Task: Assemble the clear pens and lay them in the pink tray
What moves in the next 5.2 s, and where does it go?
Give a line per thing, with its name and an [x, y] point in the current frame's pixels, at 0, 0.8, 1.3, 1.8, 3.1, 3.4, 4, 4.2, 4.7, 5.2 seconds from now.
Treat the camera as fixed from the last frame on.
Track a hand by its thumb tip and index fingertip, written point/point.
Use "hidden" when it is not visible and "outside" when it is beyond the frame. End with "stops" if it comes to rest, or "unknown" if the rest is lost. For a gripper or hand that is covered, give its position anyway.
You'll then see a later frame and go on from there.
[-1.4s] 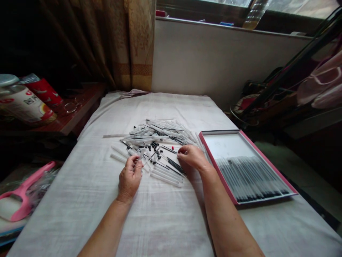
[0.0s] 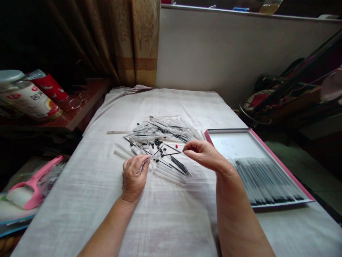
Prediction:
clear pen barrel: [148, 160] [149, 161] [149, 160] [150, 160] [155, 162] [155, 162] [156, 162] [156, 162] [158, 165] [158, 165]
black ink refill: [171, 153] [171, 155] [158, 158] hidden hidden hidden hidden hidden hidden hidden
small black end plug: hidden hidden hidden [164, 147] [167, 162] [168, 162] [167, 162] [167, 163] [170, 166] [169, 166]
left hand: [148, 161]/[150, 157] [149, 162]/[151, 158] [150, 163]/[151, 158] [150, 163]/[154, 159] [155, 166]/[159, 161] [155, 166]/[160, 161] [155, 166]/[159, 161] [156, 167]/[160, 162] [157, 169]/[163, 164] [158, 169]/[163, 164]
right hand: [186, 153]/[184, 155] [187, 153]/[185, 156] [167, 162]/[160, 153] [167, 149]/[165, 149] [169, 166]/[166, 162] [168, 165]/[166, 162] [168, 166]/[165, 162] [168, 166]/[166, 164] [171, 164]/[173, 178] [170, 168]/[168, 167]

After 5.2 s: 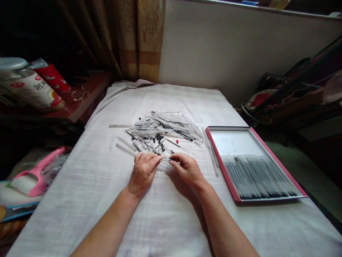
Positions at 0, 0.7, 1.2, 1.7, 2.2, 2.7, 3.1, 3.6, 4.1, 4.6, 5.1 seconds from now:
clear pen barrel: [159, 158] [159, 157] [159, 157] [159, 157] [159, 157] [160, 155] [158, 156] [154, 154] [141, 160] [145, 161] [159, 165]
clear pen cap: hidden hidden hidden hidden hidden hidden hidden hidden [160, 146] [163, 143] [182, 154]
left hand: [159, 162]/[164, 157] [158, 161]/[164, 157] [159, 161]/[164, 157] [159, 161]/[164, 157] [159, 161]/[163, 157] [159, 162]/[163, 156] [151, 153]/[153, 154] [148, 152]/[151, 151] [142, 148]/[147, 153] [147, 150]/[153, 154] [165, 168]/[168, 162]
right hand: [171, 161]/[168, 160] [172, 162]/[171, 160] [172, 162]/[171, 161] [172, 162]/[170, 159] [172, 162]/[170, 160] [174, 157]/[175, 169] [173, 160]/[171, 168] [168, 157]/[169, 172] [164, 149]/[158, 148] [164, 145]/[163, 145] [180, 155]/[179, 156]

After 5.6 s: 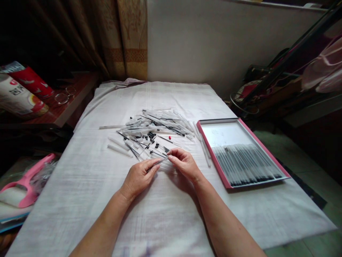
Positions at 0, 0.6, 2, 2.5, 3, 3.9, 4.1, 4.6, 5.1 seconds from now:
clear pen barrel: [154, 165] [159, 164] [267, 147] [264, 152] hidden hidden hidden hidden hidden
clear pen cap: [168, 156] [165, 162] [271, 130] [262, 145] hidden hidden hidden hidden hidden
clear pen barrel: hidden hidden hidden hidden hidden hidden hidden [147, 155] [135, 151]
left hand: [159, 166]/[163, 161] [158, 168]/[160, 164] [149, 156]/[152, 152] [149, 156]/[151, 152] [146, 154]/[149, 155] [139, 151]/[144, 159] [139, 151]/[144, 159] [142, 151]/[144, 152] [138, 150]/[140, 150]
right hand: [167, 157]/[167, 156] [166, 162]/[162, 161] [264, 131]/[264, 126] [258, 148]/[257, 142] [242, 137]/[240, 131] [169, 132]/[167, 130] [169, 132]/[167, 131] [155, 157]/[152, 155] [176, 144]/[176, 144]

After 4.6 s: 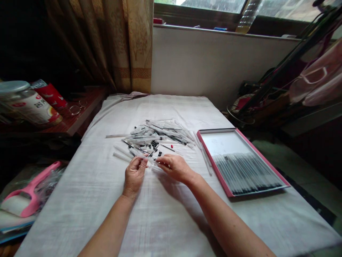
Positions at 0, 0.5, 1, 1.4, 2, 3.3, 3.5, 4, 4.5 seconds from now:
clear pen barrel: [151, 163] [141, 158] [149, 159] [151, 161] [156, 163] stops
black ink refill: [168, 148] [170, 148] [173, 148] [174, 149] [163, 160] hidden hidden hidden hidden
left hand: [147, 159]/[148, 160] [143, 157]/[145, 157] [149, 161]/[149, 157] [152, 163]/[153, 160] [156, 167]/[157, 162] [155, 165]/[159, 159] [156, 166]/[159, 160] stops
right hand: [158, 165]/[155, 163] [178, 153]/[178, 153] [185, 146]/[184, 146] [191, 141]/[188, 141] [171, 155]/[166, 157] [170, 159]/[169, 158] [169, 163]/[168, 160] [168, 166]/[166, 163] [168, 165]/[166, 168]

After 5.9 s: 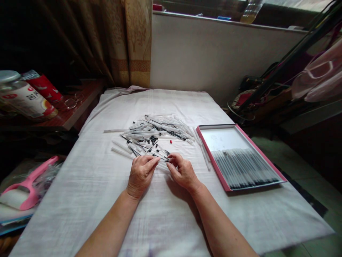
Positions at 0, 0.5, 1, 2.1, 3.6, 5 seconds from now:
clear pen barrel: [157, 158] [157, 159] [157, 158] [156, 158] [145, 158] [146, 158]
left hand: [156, 163]/[160, 158] [156, 164]/[160, 158] [156, 163]/[160, 158] [155, 163]/[156, 157] [148, 159]/[149, 155] [145, 164]/[156, 152]
right hand: [168, 163]/[166, 160] [168, 163]/[166, 162] [168, 164]/[165, 160] [172, 160]/[169, 160] [187, 156]/[184, 156] [188, 148]/[186, 143]

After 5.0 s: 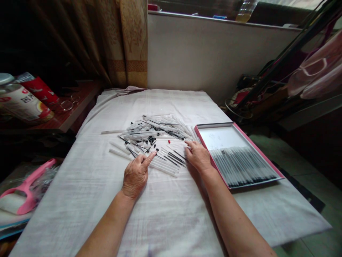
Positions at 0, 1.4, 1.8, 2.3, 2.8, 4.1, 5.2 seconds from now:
clear pen barrel: [144, 158] [137, 154] [150, 155] [154, 164] [158, 165] [161, 168] [162, 164]
clear pen cap: hidden [187, 140] [184, 147] [180, 152] [177, 153] [170, 163] [171, 156]
left hand: [144, 164]/[155, 152] [127, 158]/[143, 151] [150, 164]/[149, 153] [155, 166]/[160, 163] [159, 167]/[161, 163] [161, 172]/[165, 169] [161, 169]/[164, 167]
right hand: [187, 147]/[184, 142] [187, 141]/[188, 140] [184, 148]/[182, 147] [180, 153]/[178, 152] [178, 152]/[179, 151] [172, 165]/[168, 163] [167, 159]/[167, 158]

